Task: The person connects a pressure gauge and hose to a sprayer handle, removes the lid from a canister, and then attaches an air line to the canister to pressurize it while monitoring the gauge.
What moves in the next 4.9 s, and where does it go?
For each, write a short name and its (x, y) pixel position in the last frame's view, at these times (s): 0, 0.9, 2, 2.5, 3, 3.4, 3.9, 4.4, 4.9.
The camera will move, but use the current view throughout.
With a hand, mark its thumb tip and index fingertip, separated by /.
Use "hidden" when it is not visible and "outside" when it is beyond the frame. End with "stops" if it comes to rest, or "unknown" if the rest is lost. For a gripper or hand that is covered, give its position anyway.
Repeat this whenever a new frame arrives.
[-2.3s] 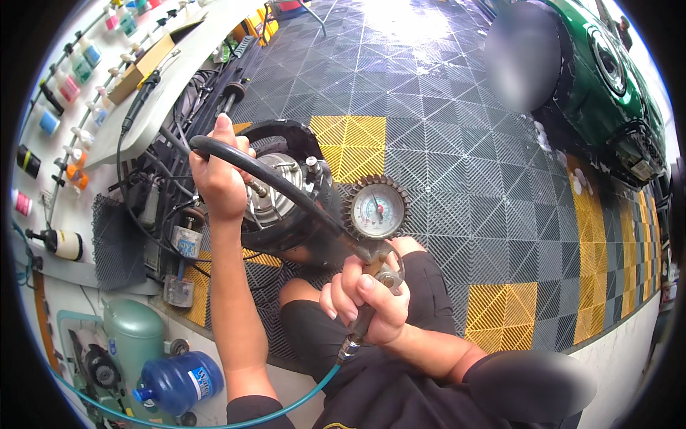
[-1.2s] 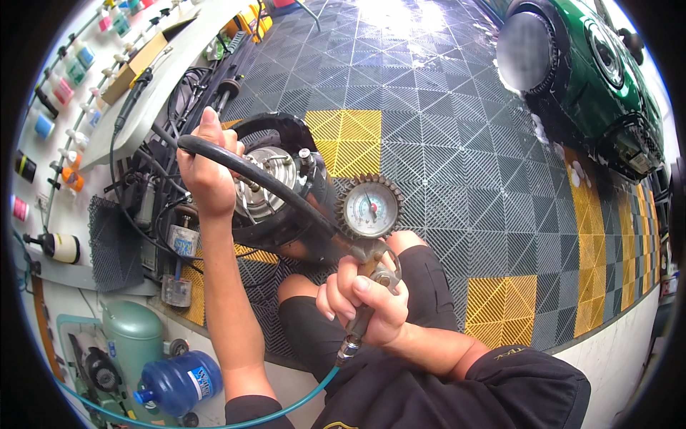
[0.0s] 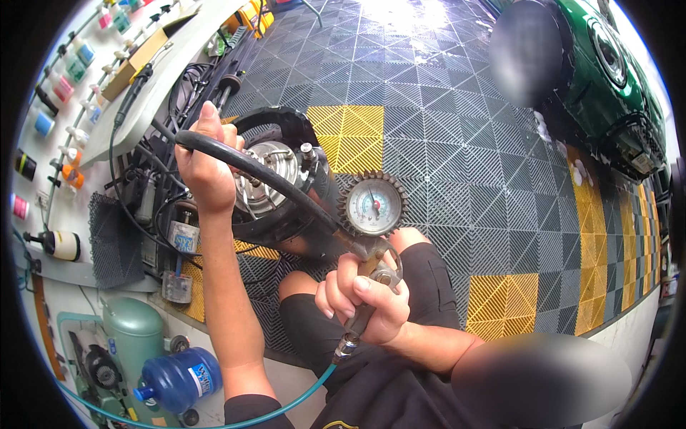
left hand: (204, 112)/(217, 140) (204, 111)/(211, 153) (211, 105)/(214, 147) (206, 105)/(210, 151) (202, 109)/(207, 154) (201, 108)/(206, 156) (199, 111)/(205, 153) (202, 118)/(215, 135) (211, 104)/(212, 149)
right hand: (366, 278)/(355, 274) (368, 282)/(353, 265) (368, 277)/(365, 254) (369, 279)/(360, 251) (367, 281)/(359, 254) (365, 280)/(357, 255) (363, 274)/(359, 258) (365, 272)/(357, 261) (368, 274)/(358, 252)

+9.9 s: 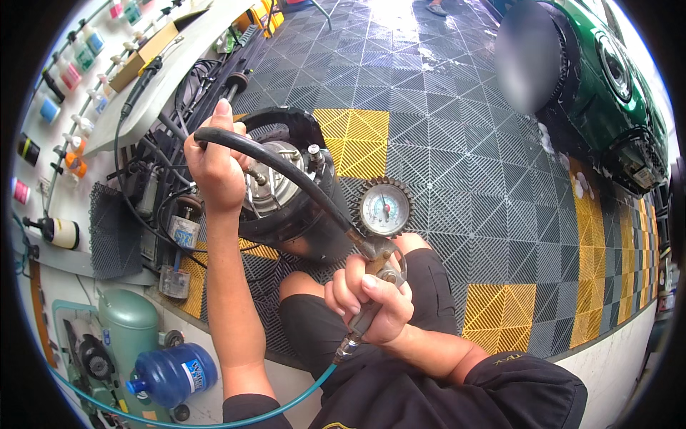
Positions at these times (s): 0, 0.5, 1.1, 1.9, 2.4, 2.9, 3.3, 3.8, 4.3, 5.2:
air inflator gun with pressure gauge and hose: (376, 250) (376, 248) (372, 247) (379, 250) (389, 252) (426, 263) (391, 287) (361, 318) (361, 333) (344, 330)
black and yellow spray wand: (140, 85) (140, 85) (140, 85) (140, 85) (140, 85) (140, 85) (140, 85) (140, 85) (141, 82) (230, 312)
left hand: (222, 103)/(221, 149) (221, 103)/(220, 149) (218, 103)/(218, 150) (226, 99)/(225, 144) (234, 98)/(238, 139) (234, 74)/(217, 108) (222, 291)/(223, 268) (121, 218)/(120, 206) (147, 98)/(142, 97) (215, 302)/(239, 308)
right hand: (373, 279)/(362, 258) (372, 277)/(364, 270) (368, 277)/(360, 269) (377, 280)/(373, 277) (383, 282)/(379, 277) (396, 313)/(392, 234) (392, 331)/(366, 282) (353, 338)/(345, 327) (350, 355)/(340, 341) (341, 356)/(333, 345)

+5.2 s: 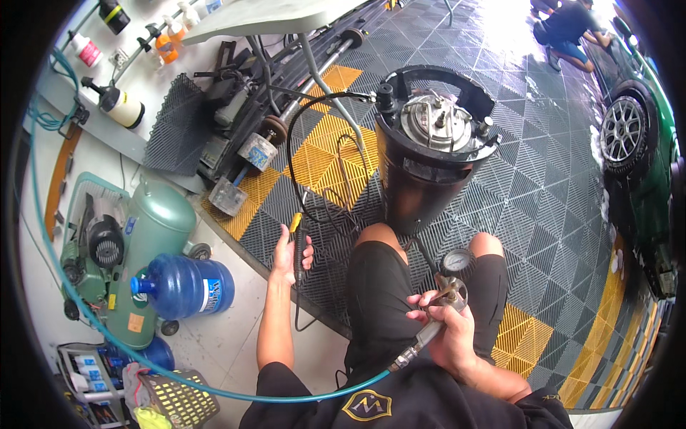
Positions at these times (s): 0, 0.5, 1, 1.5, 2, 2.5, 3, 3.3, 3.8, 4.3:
air inflator gun with pressure gauge and hose: (449, 285) (454, 286) (453, 285) (450, 286) (451, 284) (451, 283) (453, 284) (454, 287) (494, 295) (554, 334)
black and yellow spray wand: (297, 241) (297, 245) (283, 255) (282, 257) (282, 259) (279, 263) (260, 247) (200, 82) outside outside
left hand: (286, 225)/(308, 241) (290, 231)/(306, 249) (275, 242)/(292, 262) (275, 245)/(292, 265) (273, 246)/(291, 267) (271, 251)/(287, 271) (253, 236)/(270, 251) (225, 110)/(221, 81) outside (532, 191)/(538, 82)
right hand: (434, 310)/(433, 297) (438, 310)/(435, 300) (438, 308)/(434, 300) (435, 309)/(431, 301) (436, 307)/(432, 300) (436, 305)/(433, 298) (438, 306)/(434, 297) (438, 308)/(434, 300) (471, 316)/(475, 299) (509, 360)/(549, 294)

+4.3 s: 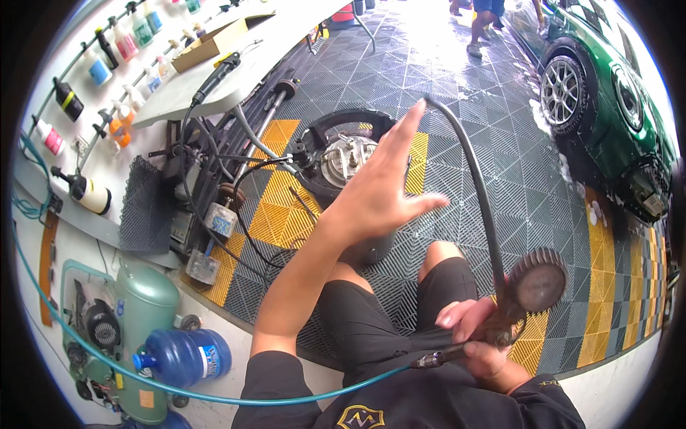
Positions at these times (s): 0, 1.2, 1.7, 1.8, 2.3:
air inflator gun with pressure gauge and hose: (507, 316) (464, 261) (476, 235) (472, 231) (466, 209)
left hand: (443, 197)/(417, 98) (356, 86)/(344, 119) (359, 86)/(354, 116) (356, 85)/(352, 115) (342, 86)/(352, 88)
right hand: (469, 352)/(486, 283) (444, 310)/(432, 275) (461, 285)/(448, 251) (459, 285)/(446, 247) (458, 256)/(448, 218)

